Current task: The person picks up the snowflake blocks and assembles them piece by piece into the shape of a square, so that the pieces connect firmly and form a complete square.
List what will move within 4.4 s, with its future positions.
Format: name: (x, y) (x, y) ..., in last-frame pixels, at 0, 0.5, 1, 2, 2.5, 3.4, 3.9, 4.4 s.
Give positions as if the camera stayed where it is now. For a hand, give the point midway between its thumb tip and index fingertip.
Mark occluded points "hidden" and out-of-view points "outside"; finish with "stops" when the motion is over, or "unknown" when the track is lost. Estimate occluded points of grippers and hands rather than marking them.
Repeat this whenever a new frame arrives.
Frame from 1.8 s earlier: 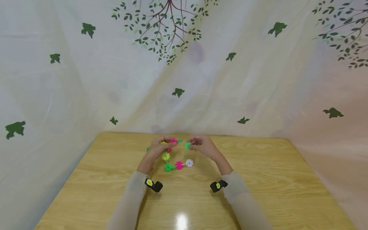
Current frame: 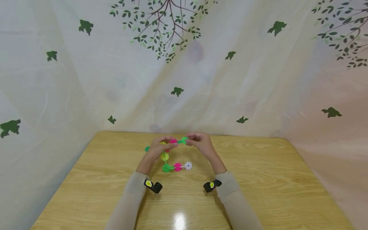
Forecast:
multicolored snowflake block assembly: (165, 157) (165, 157) (166, 158) (166, 157) (166, 157) (162, 157) (159, 156) (155, 155)
light green snowflake block: (185, 141) (185, 140) (185, 142) (185, 142) (186, 142) (183, 143) (179, 140) (174, 137)
left hand: (177, 142) (178, 142) (179, 143) (179, 144) (179, 143) (174, 143) (169, 140) (165, 138)
right hand: (186, 138) (186, 139) (187, 140) (187, 141) (187, 140) (183, 142) (183, 142) (171, 147)

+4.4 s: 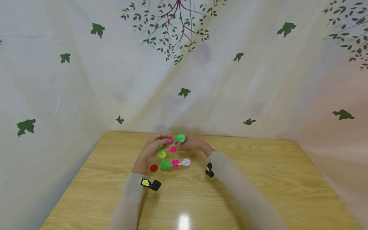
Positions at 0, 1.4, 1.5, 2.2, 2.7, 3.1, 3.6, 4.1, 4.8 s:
multicolored snowflake block assembly: (162, 155) (173, 159) (175, 159) (180, 163) (184, 167) (185, 169) (187, 169) stops
pink snowflake block: (173, 149) (195, 145) (195, 142) (192, 141) (190, 142) (187, 144) stops
left hand: (172, 138) (177, 141) (177, 141) (180, 141) stops
right hand: (177, 147) (196, 145) (196, 143) (193, 142) (190, 143) (188, 145) stops

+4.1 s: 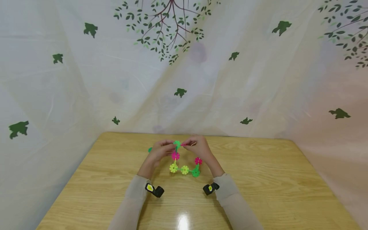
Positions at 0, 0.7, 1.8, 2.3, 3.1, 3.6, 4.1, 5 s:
multicolored snowflake block assembly: (185, 170) (186, 171) (188, 172) (185, 169) (185, 162) stops
light green snowflake block: (177, 144) (177, 145) (176, 147) (171, 145) (168, 144) stops
pink snowflake block: (185, 144) (183, 145) (182, 148) (177, 145) (174, 143) stops
red snowflake block: hidden (151, 169) (151, 169) (151, 169) (151, 169) (149, 170) (158, 177) (165, 182)
left hand: (176, 144) (176, 145) (175, 148) (171, 146) (167, 145) stops
right hand: (183, 145) (183, 146) (181, 148) (180, 145) (154, 169) (151, 173) (157, 179) (165, 187)

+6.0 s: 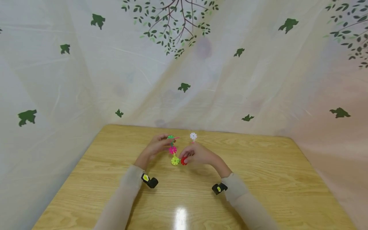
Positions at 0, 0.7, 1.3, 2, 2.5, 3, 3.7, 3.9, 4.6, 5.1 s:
multicolored snowflake block assembly: (179, 160) (188, 158) (189, 159) (188, 159) (188, 159) (189, 159) (188, 166) (186, 167) (183, 175) (182, 179)
light green snowflake block: (171, 138) (174, 137) (177, 136) (176, 137) (175, 138) (177, 138) (177, 141) (175, 142) (170, 151) (169, 158)
pink snowflake block: (176, 138) (180, 137) (182, 137) (182, 139) (182, 138) (183, 138) (182, 143) (181, 144) (176, 152) (175, 156)
red snowflake block: (183, 161) (188, 137) (189, 137) (188, 138) (188, 138) (188, 138) (188, 143) (187, 145) (181, 152) (180, 156)
left hand: (174, 139) (178, 138) (181, 138) (181, 138) (182, 139) (182, 139) (182, 142) (181, 144) (175, 152) (174, 155)
right hand: (183, 160) (188, 135) (188, 135) (188, 136) (188, 136) (188, 136) (188, 140) (188, 141) (183, 136) (171, 134)

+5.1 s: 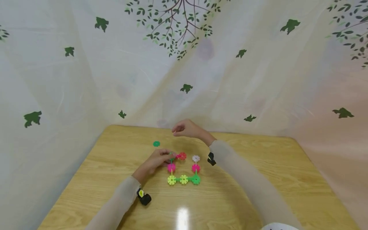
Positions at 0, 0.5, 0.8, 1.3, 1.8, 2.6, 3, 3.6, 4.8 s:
light green snowflake block: (172, 158) (171, 160) (172, 162) (171, 162) (171, 163) (171, 161) (171, 160) (167, 155) (170, 150)
dark green snowflake block: (156, 144) (156, 144) (156, 144) (157, 145) (157, 146) (169, 143) (177, 145) (184, 145) (189, 149)
left hand: (176, 155) (175, 157) (175, 158) (175, 159) (175, 159) (176, 158) (177, 157) (179, 156) (182, 149)
right hand: (173, 134) (164, 140) (160, 142) (160, 145) (158, 147) (168, 144) (177, 145) (184, 144) (190, 149)

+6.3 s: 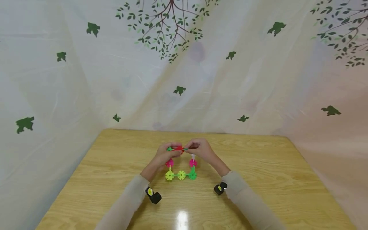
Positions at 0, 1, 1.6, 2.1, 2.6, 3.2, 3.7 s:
multicolored snowflake block assembly: (182, 175) (181, 169) stops
right hand: (185, 150) (191, 143) stops

